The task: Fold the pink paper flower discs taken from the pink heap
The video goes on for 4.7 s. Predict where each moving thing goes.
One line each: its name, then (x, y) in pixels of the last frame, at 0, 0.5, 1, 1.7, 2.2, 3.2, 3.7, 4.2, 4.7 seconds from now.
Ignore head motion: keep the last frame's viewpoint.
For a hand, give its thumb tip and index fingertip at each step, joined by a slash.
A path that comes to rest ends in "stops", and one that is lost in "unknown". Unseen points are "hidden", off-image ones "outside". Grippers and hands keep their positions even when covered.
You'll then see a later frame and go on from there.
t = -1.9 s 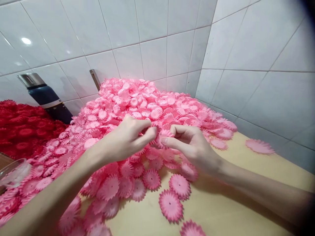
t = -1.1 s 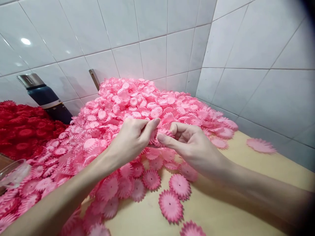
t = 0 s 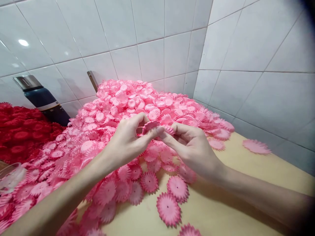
pink paper flower disc stack: (166, 130) (161, 136) (161, 130) (158, 145) (158, 145) (156, 140) (163, 132) (159, 137) (162, 140)
pink paper flower disc: (151, 126) (143, 125) (143, 186) (141, 221) stops
left hand: (163, 129)/(146, 137) (152, 120)/(142, 128) (143, 195)/(141, 194) (154, 170)/(144, 175) (156, 151)/(149, 155) (158, 149)/(154, 147) (147, 128)/(144, 130) (157, 136)/(154, 141) (163, 150)/(158, 148)
right hand: (157, 133)/(175, 147) (154, 141)/(176, 152) (155, 133)/(172, 147) (151, 146)/(160, 138) (151, 149)/(162, 144) (152, 144)/(170, 144) (153, 139)/(163, 131) (153, 145)/(156, 133) (151, 144)/(163, 138)

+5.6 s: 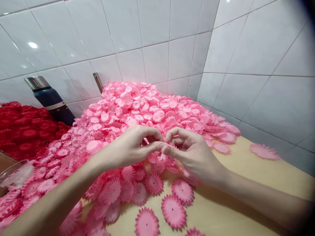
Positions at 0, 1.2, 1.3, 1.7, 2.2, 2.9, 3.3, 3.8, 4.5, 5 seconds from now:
pink paper flower disc stack: (165, 144) (162, 143) (162, 142) (163, 143) (162, 141) (161, 147) (162, 148) (163, 144) (161, 150) (157, 146)
left hand: (168, 145)/(163, 154) (160, 140)/(159, 145) (160, 141)/(161, 142) (165, 149)/(158, 151) (161, 140)/(157, 147) (148, 129)/(145, 124) (143, 127)/(145, 114) (142, 128)/(142, 118) (163, 165)/(158, 163) (150, 144)/(151, 154)
right hand: (157, 152)/(166, 146) (156, 147)/(159, 140) (156, 147)/(160, 141) (155, 149)/(165, 143) (156, 147)/(166, 143) (158, 152)/(163, 148) (156, 156)/(164, 146) (157, 148)/(168, 142) (155, 158)/(174, 154) (154, 155)/(164, 147)

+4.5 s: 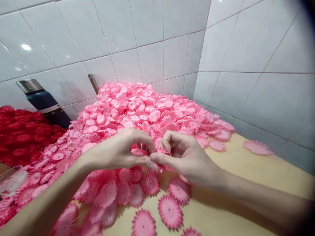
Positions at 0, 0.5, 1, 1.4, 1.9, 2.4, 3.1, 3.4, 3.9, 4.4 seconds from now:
pink paper flower disc stack: (157, 150) (153, 146) (156, 142) (155, 168) (160, 144) (163, 143) (160, 140) (159, 137) (157, 158) (162, 139)
left hand: (159, 165)/(155, 164) (146, 145)/(147, 155) (148, 136)/(146, 143) (126, 118)/(124, 124) (144, 131)/(143, 131) (160, 156)/(157, 148) (158, 136)/(153, 143) (154, 132)/(151, 136) (128, 107)/(122, 114) (137, 110)/(131, 102)
right hand: (151, 159)/(170, 154) (150, 156)/(160, 148) (155, 147)/(164, 143) (156, 173)/(154, 164) (154, 148)/(158, 143) (154, 148)/(163, 138) (152, 155)/(164, 142) (153, 148)/(163, 137) (153, 163)/(159, 160) (158, 141)/(159, 141)

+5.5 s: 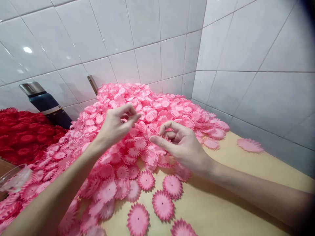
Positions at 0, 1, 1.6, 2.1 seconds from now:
pink paper flower disc stack: (157, 136) (154, 138) (152, 144) hidden
left hand: (141, 115)/(138, 123) (145, 136)/(143, 142) (152, 156)/(155, 147) (122, 122)/(126, 107)
right hand: (149, 140)/(161, 138) (149, 142)/(156, 138) (147, 147)/(154, 141) (144, 180)/(147, 175)

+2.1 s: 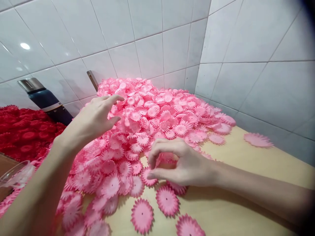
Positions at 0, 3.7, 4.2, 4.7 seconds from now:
right hand: (147, 175)/(150, 170) (176, 117)/(160, 141) (173, 118)/(160, 142) (177, 113)/(164, 131)

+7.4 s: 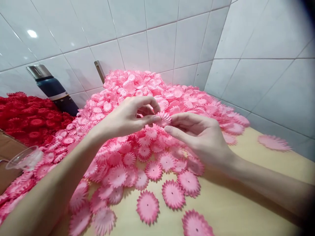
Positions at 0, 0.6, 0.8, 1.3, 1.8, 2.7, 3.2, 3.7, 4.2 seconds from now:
pink paper flower disc stack: (163, 119) (171, 119) (173, 116) (171, 117) (174, 115) (166, 116) (137, 107) hidden hidden
left hand: (161, 119)/(159, 119) (167, 123)/(165, 126) (168, 120)/(166, 122) (167, 118)/(167, 118) (178, 125)/(176, 112) (165, 122)/(167, 111) (144, 118)/(149, 106) (96, 117)/(97, 110) (162, 180)/(165, 176)
right hand: (165, 131)/(167, 123) (168, 126)/(175, 125) (169, 123)/(175, 122) (172, 119)/(172, 116) (176, 117)/(176, 115) (174, 115)/(170, 120) (172, 119)/(170, 125) (174, 118)/(170, 124) (178, 114)/(174, 122)

